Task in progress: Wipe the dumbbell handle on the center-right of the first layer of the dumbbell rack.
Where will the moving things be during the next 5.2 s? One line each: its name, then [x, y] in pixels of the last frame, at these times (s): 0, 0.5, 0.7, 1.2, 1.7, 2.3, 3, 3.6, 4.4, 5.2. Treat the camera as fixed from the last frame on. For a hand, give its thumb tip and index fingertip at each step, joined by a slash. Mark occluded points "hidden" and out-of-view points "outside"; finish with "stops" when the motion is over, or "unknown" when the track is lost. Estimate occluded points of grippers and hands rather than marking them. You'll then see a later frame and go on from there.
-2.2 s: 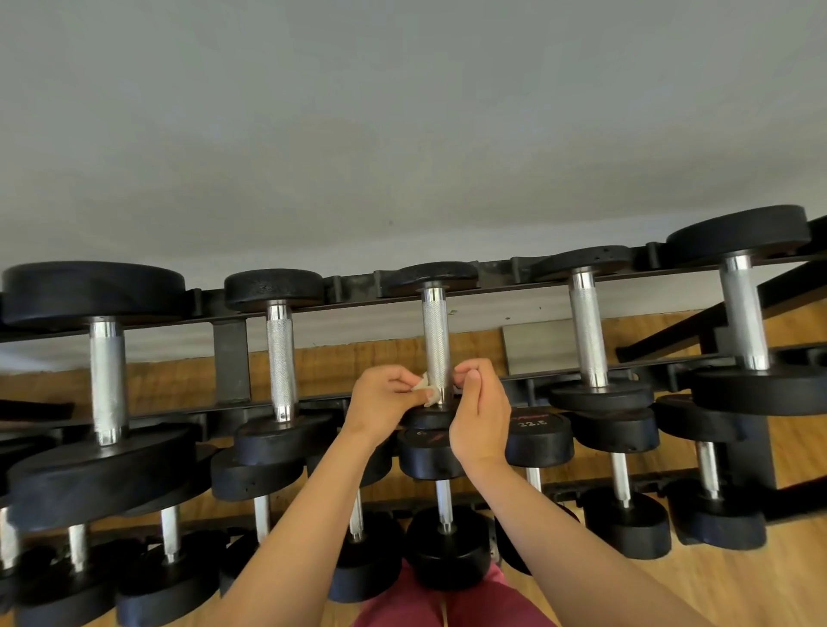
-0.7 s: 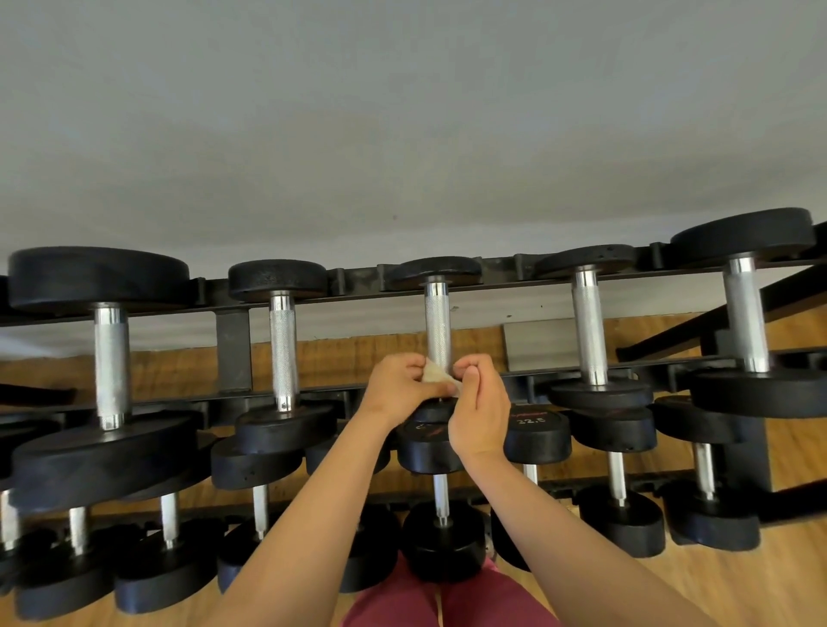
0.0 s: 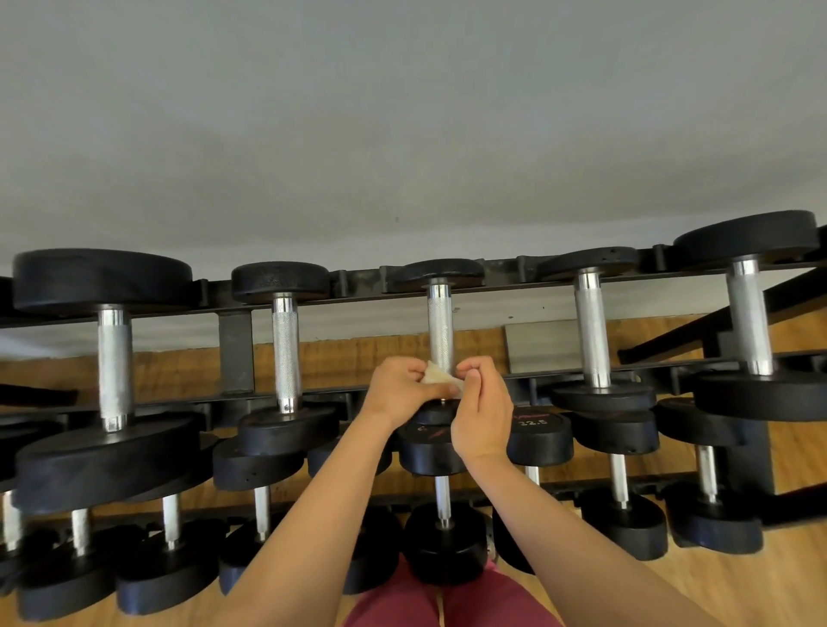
white wet wipe: [441, 376] [433, 367] [428, 361] [436, 353] [420, 350] [444, 318] [439, 305] [415, 296] [420, 361] [440, 401]
left hand: [457, 391]/[442, 385] [445, 369]/[439, 371] [446, 364]/[443, 358] [444, 352]/[444, 350] [435, 339]/[440, 347] [447, 311]/[445, 312] [445, 294]/[443, 301] [426, 287]/[431, 296] [443, 360]/[428, 364] [448, 390]/[451, 383]
right hand: [475, 369]/[457, 372] [473, 367]/[456, 372] [473, 367]/[456, 373] [473, 368]/[457, 371] [473, 368]/[458, 368] [473, 370]/[458, 368] [472, 372]/[455, 372] [471, 372]/[454, 371] [472, 373]/[454, 372] [443, 396]/[433, 375]

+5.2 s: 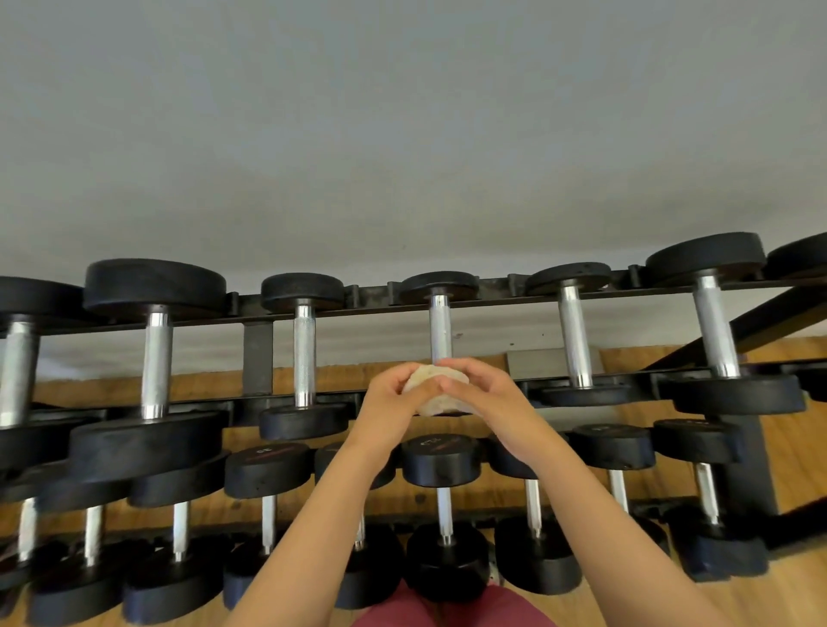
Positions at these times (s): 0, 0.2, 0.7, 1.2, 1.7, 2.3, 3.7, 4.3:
white wet wipe: [437, 387] [445, 392] [463, 386] [451, 374] [458, 378] [451, 379] [444, 369] [457, 366]
left hand: [444, 377]/[446, 371] [443, 381]/[437, 366] [428, 361]/[437, 367] [420, 368]/[431, 373] [426, 374]/[437, 383] [425, 374]/[434, 383] [420, 376]/[430, 377] [419, 377]/[429, 376]
right hand: [439, 379]/[431, 366] [452, 382]/[452, 379] [458, 358]/[450, 372] [433, 382]/[441, 374] [456, 367]/[445, 367] [448, 391]/[441, 366] [432, 375]/[444, 363] [439, 367]/[448, 358]

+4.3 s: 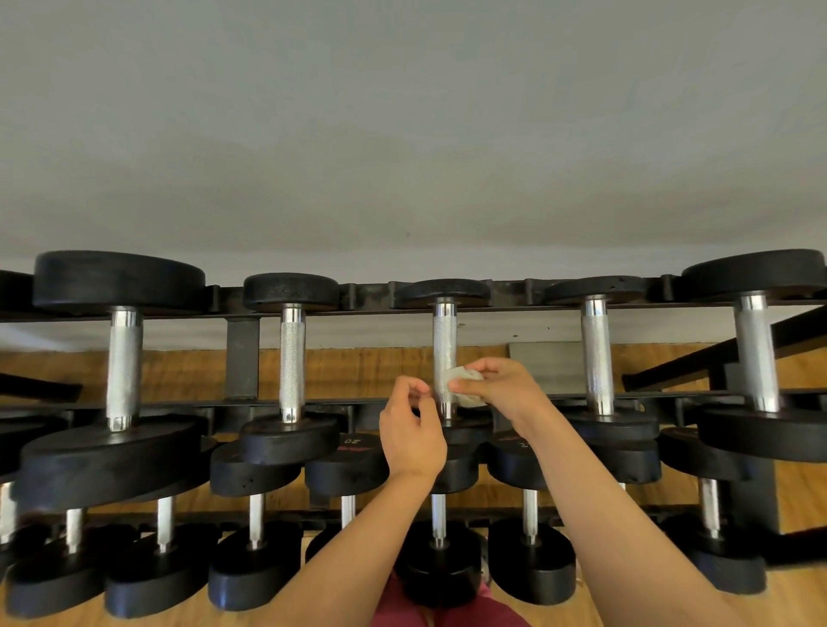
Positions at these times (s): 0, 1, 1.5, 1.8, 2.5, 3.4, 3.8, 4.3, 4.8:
white wet wipe: [464, 384] [454, 395] [446, 385] [446, 384] [451, 366] [467, 348] [467, 333] [474, 324] [472, 326]
right hand: [443, 386]/[453, 373] [451, 388]/[450, 371] [444, 376]/[448, 372] [439, 375]/[447, 369] [441, 357]/[454, 353] [447, 338]/[457, 341] [444, 323]/[452, 327] [458, 307]/[461, 312] [452, 308]/[454, 315]

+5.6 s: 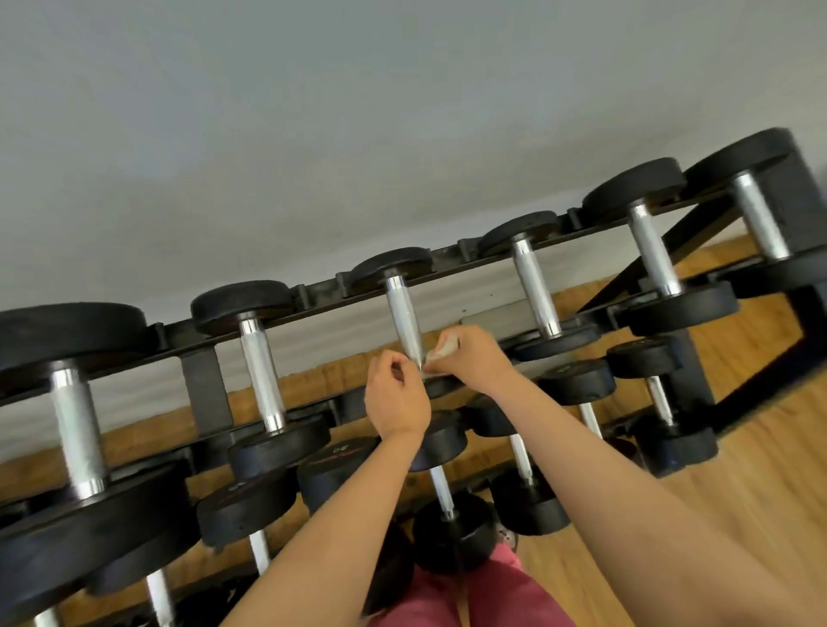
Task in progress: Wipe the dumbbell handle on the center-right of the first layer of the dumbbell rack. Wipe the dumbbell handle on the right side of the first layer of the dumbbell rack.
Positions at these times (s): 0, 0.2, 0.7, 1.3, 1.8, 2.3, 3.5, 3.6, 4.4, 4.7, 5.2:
white wet wipe: [443, 349] [495, 363] [593, 334] [561, 333] [616, 338] [534, 226] [576, 260] [570, 258] [523, 257] [543, 247] [523, 252]
left hand: [403, 359]/[412, 370] [412, 355]/[408, 360] [545, 359]/[531, 336] [539, 361]/[538, 339] [532, 321]/[541, 325] [539, 307]/[546, 311] stops
right hand: [422, 363]/[437, 363] [488, 354]/[498, 358] [572, 366]/[564, 332] [556, 384]/[536, 346] [607, 335]/[608, 310] [534, 244]/[517, 224] [578, 256]/[577, 243] [568, 247]/[569, 242] [520, 256]/[523, 247] [535, 243]/[528, 257] [523, 245]/[518, 252]

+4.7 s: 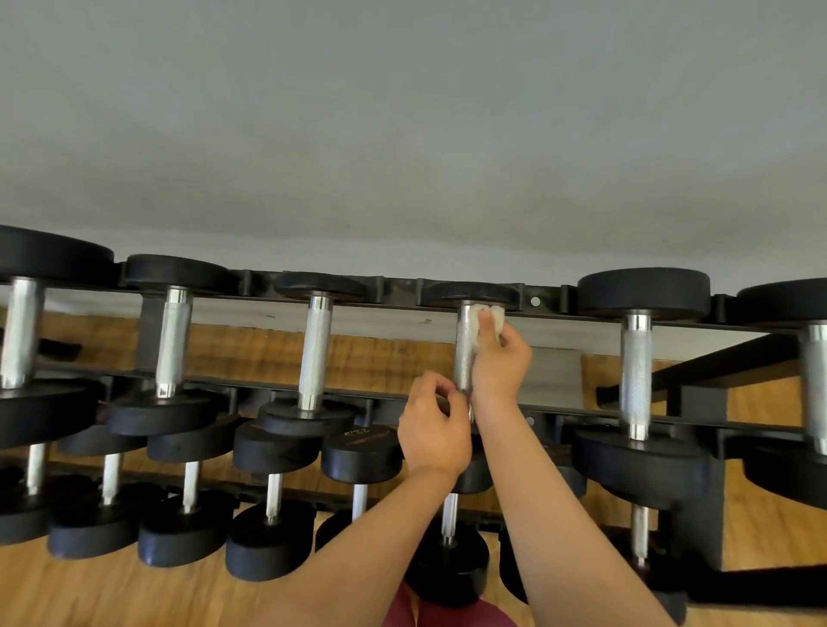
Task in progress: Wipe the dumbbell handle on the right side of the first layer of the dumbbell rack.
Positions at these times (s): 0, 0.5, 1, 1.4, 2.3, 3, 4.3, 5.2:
white wet wipe: [490, 321] [468, 317] [486, 325] [487, 328] [482, 335] [474, 348] [483, 350] [478, 361]
right hand: [482, 312]/[469, 325] [468, 310]/[465, 314] [480, 316]/[475, 319] [481, 323]/[475, 328] [477, 335]/[472, 339] [475, 344]/[470, 348] [476, 343]/[470, 347] [476, 358]/[469, 360]

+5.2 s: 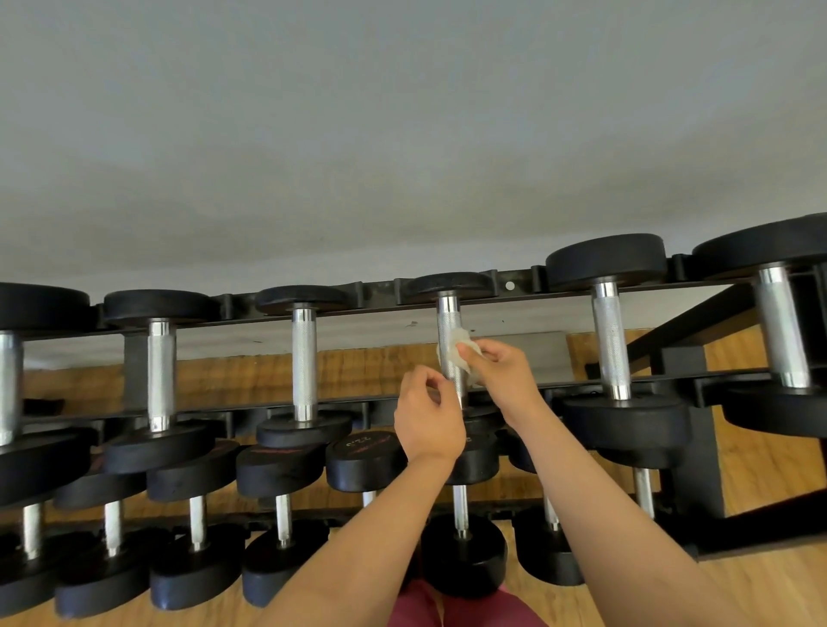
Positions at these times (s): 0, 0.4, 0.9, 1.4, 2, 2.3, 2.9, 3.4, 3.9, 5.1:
white wet wipe: [463, 349] [472, 355] [459, 364] [471, 381] [463, 389] [460, 392] [447, 406] [407, 396] [447, 386] [442, 391]
left hand: [440, 376]/[447, 387] [438, 378]/[447, 388] [439, 377]/[445, 386] [457, 399]/[445, 396] [464, 400]/[447, 399] [475, 409]/[447, 397] [410, 402]/[434, 389] [392, 400]/[392, 396] [437, 392]/[450, 396] [447, 398]/[444, 387]
right hand: [461, 346]/[454, 349] [465, 348]/[459, 351] [455, 365]/[453, 359] [460, 379]/[459, 378] [453, 399]/[457, 391] [453, 400]/[457, 389] [447, 400]/[439, 394] [460, 369]/[457, 364] [478, 373]/[463, 375] [482, 369]/[464, 379]

